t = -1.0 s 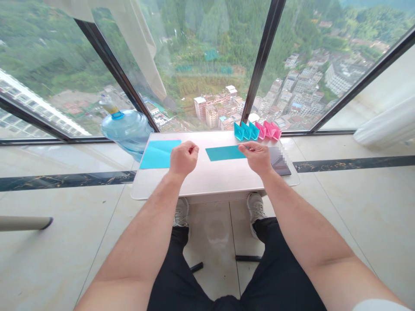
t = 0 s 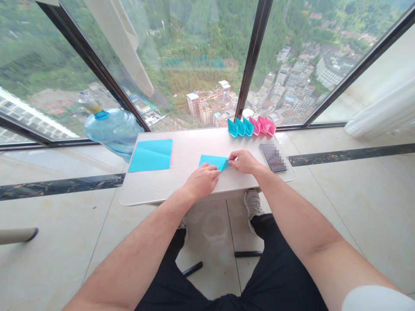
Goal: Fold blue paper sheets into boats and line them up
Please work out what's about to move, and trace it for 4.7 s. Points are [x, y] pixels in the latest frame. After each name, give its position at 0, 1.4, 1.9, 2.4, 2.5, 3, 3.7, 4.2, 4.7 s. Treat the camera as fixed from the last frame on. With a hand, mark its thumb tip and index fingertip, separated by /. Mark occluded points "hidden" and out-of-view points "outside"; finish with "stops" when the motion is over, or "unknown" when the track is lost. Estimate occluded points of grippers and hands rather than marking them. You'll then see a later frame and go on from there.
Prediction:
left hand: [217, 178]/[221, 177] [220, 179]/[225, 169] [220, 179]/[225, 170] [220, 179]/[224, 169] [220, 179]/[224, 170] [221, 180]/[222, 171] [222, 180]/[223, 171] stops
right hand: [229, 162]/[228, 164] [225, 161]/[225, 161] [226, 161]/[226, 161] [225, 160]/[226, 161] [225, 160]/[226, 161] [236, 157]/[239, 158] [229, 159]/[228, 159] [228, 159]/[228, 159] [224, 166]/[226, 159]

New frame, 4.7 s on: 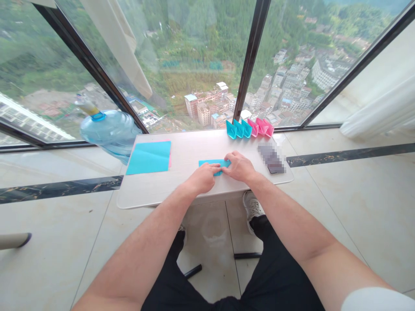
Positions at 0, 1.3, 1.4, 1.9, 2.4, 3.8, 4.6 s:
blue folded paper sheet: [215, 165] [217, 166] [216, 170] [217, 174] [219, 167] [221, 172] [219, 172]
left hand: [211, 177]/[223, 170] [214, 178]/[220, 171] [215, 178]/[218, 170] [217, 176]/[216, 166] [213, 175]/[212, 169] [215, 180]/[218, 172] [214, 175]/[220, 174]
right hand: [223, 168]/[225, 161] [233, 154]/[230, 154] [229, 159]/[225, 158] [222, 170]/[218, 170] [224, 165]/[227, 160] [226, 168]/[222, 170] [227, 173]/[221, 174]

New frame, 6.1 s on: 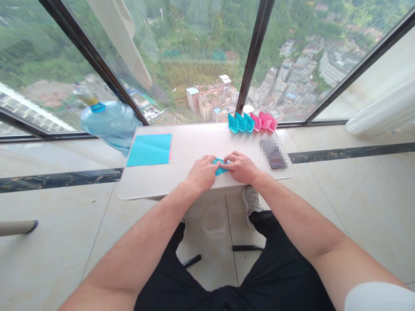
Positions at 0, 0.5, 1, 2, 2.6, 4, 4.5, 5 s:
right hand: [229, 167]/[220, 168] [233, 165]/[228, 168] [233, 164]/[230, 165] [231, 164]/[226, 166] [230, 163]/[228, 167] [245, 163]/[236, 165] [242, 158]/[232, 157] [232, 167]/[227, 169]

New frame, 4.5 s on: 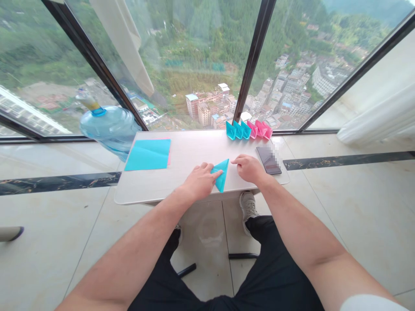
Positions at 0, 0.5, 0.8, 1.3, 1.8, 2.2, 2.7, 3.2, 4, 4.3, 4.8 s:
blue folded paper sheet: [221, 174] [222, 173] [222, 172] [222, 173] [222, 174] [222, 174] [221, 172] [222, 174] [219, 168] [218, 167] [215, 167]
left hand: [215, 180]/[222, 172] [215, 180]/[222, 171] [215, 181]/[222, 170] [215, 180]/[222, 171] [216, 180]/[221, 171] [216, 180]/[221, 171] [216, 180]/[221, 170] [215, 181]/[221, 170] [216, 180]/[217, 166] [216, 180]/[216, 165] [212, 170]/[203, 159]
right hand: [238, 164]/[230, 163] [229, 172]/[224, 175] [229, 172]/[224, 176] [229, 172]/[223, 174] [226, 172]/[218, 169] [225, 171]/[218, 167] [229, 163]/[223, 156] [224, 167]/[218, 162] [232, 166]/[224, 160] [229, 169]/[221, 166] [224, 165]/[221, 161]

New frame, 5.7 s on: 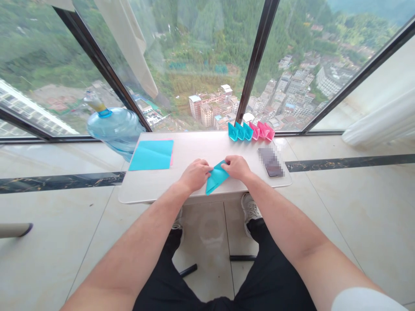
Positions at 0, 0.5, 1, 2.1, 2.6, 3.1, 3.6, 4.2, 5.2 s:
left hand: [210, 173]/[213, 173] [210, 174]/[215, 173] [210, 174]/[214, 173] [212, 176]/[215, 172] [212, 176]/[213, 173] [212, 176]/[213, 173] [213, 176]/[218, 175] [213, 180]/[221, 179] [216, 179]/[217, 174]
right hand: [223, 164]/[224, 167] [225, 165]/[225, 165] [224, 170]/[219, 168] [227, 177]/[220, 177] [227, 177]/[221, 179] [227, 178]/[221, 180] [227, 178]/[220, 179] [235, 177]/[223, 175] [232, 172]/[228, 173]

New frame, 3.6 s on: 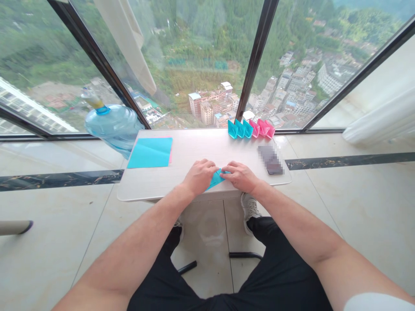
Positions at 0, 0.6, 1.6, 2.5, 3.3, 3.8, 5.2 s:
blue folded paper sheet: [217, 178] [220, 177] [222, 170] [220, 170] [219, 168] [217, 163] [214, 168]
left hand: [213, 174]/[217, 173] [213, 178]/[221, 177] [215, 177]/[216, 172] [215, 178]/[217, 169] [214, 178]/[219, 170] [215, 178]/[219, 171] [208, 185]/[211, 177]
right hand: [227, 176]/[220, 177] [234, 175]/[222, 173] [232, 170]/[228, 171] [229, 182]/[225, 182] [226, 178]/[222, 178] [218, 173]/[212, 164] [216, 175]/[211, 162]

